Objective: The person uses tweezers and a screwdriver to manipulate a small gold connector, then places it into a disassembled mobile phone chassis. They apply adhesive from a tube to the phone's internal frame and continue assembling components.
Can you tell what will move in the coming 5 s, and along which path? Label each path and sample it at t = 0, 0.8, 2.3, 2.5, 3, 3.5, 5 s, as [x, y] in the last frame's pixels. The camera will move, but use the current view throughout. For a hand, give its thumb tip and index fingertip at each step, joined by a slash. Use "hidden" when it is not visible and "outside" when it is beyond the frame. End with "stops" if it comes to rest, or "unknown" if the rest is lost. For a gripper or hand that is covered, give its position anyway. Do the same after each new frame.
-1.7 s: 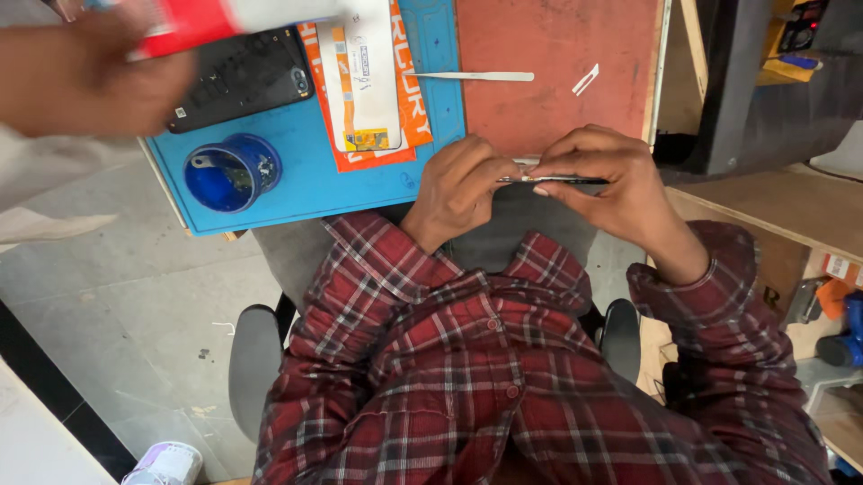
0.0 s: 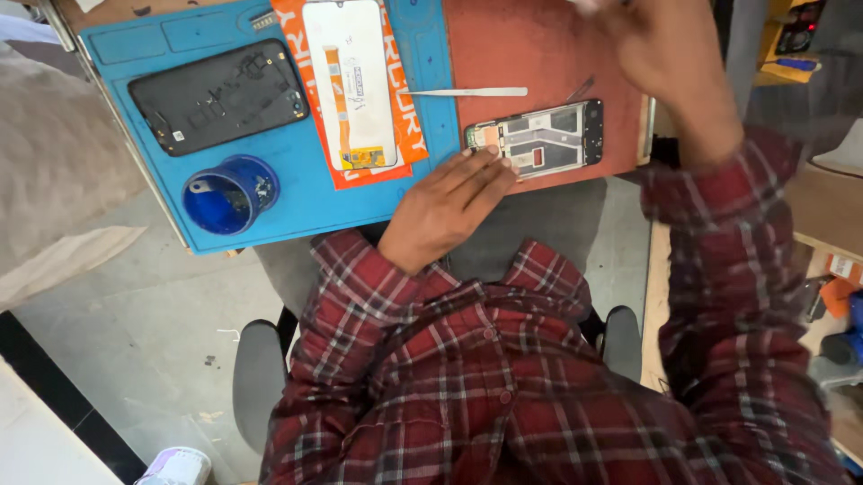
phone chassis frame: [535, 141] [532, 146] [539, 147] [542, 151] [548, 167] stops
red and white adhesive tube: [588, 4] [648, 231] [671, 216] [658, 219] [663, 227] [626, 222] [624, 222]
small white tube cap: hidden [529, 220] [429, 65] stops
left hand: [485, 199]/[503, 172] [528, 216]/[518, 219] [505, 206]/[505, 150] [505, 199]/[502, 157] [496, 190]/[500, 172] [496, 192]/[499, 177] [495, 192]/[498, 179]
right hand: [601, 19]/[607, 3] [554, 251]/[579, 203] [624, 238]/[634, 175] [617, 241]/[626, 182] [616, 247]/[631, 190] [578, 231]/[595, 185] [569, 225]/[593, 186]

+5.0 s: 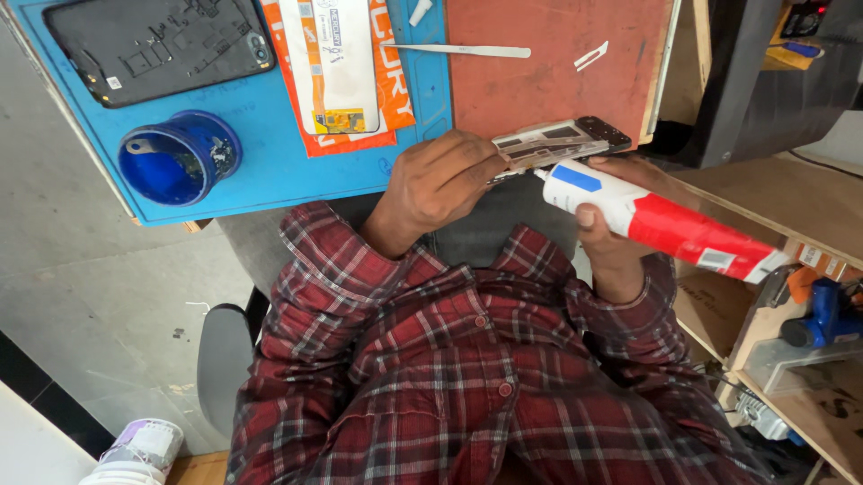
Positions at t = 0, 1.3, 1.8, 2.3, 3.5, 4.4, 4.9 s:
phone chassis frame: [553, 148] [533, 165] stops
red and white adhesive tube: [650, 220] outside stops
small white tube cap: [421, 11] hidden [676, 44] [631, 53] [629, 51] [615, 41] [618, 40]
left hand: [493, 170]/[499, 157] [482, 188]/[498, 169] [485, 185]/[496, 167] stops
right hand: [576, 212]/[603, 166] [456, 32]/[439, 16] [680, 30]/[694, 27] [624, 55]/[635, 41] [621, 54]/[633, 39] [610, 50]/[624, 35] [561, 177]/[578, 157]

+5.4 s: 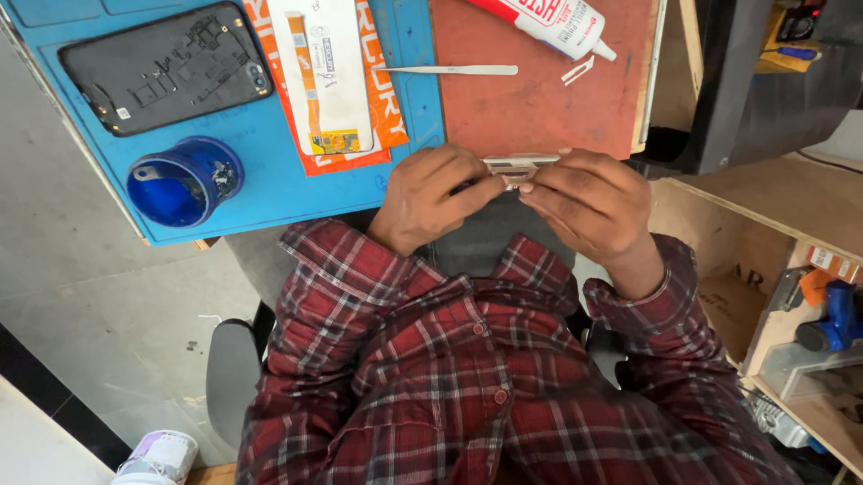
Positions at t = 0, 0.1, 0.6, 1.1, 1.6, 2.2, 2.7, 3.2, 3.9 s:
right hand: [514, 193]/[526, 183] [516, 192]/[526, 184] [528, 184]/[528, 178] [529, 184]/[534, 174] [529, 187]/[526, 180] [530, 185]/[527, 179] [525, 181]/[523, 176] [525, 182]/[523, 177] [527, 195]/[517, 175]

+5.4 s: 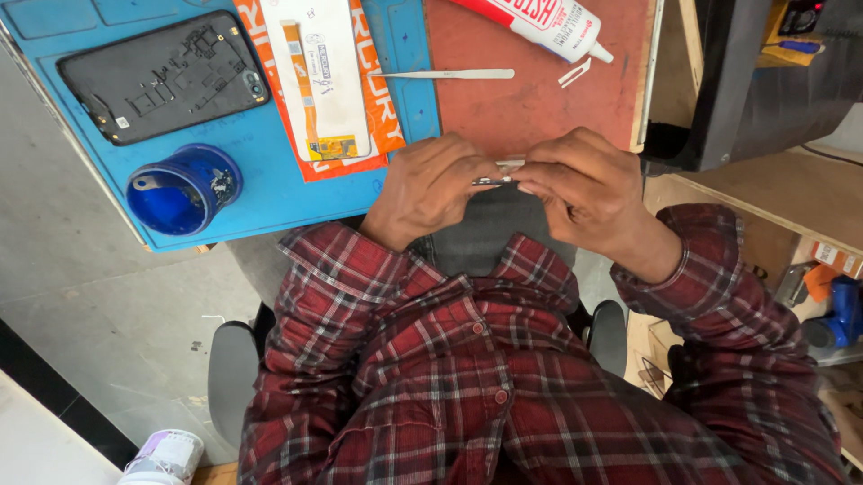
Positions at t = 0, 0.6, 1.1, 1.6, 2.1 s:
phone chassis frame: [512, 174] [515, 175] [534, 174] [534, 168] [538, 166]
metal tweezers: [446, 74] [446, 74] [439, 75] [532, 78] [694, 94]
left hand: [490, 178]/[490, 167] [501, 177]/[493, 170] [495, 182]/[499, 171] [485, 180]/[505, 178] [486, 191]/[507, 178]
right hand: [522, 175]/[521, 171] [522, 180]/[515, 170] [501, 97]/[504, 71] [578, 84]/[590, 70] [620, 96]/[627, 93]

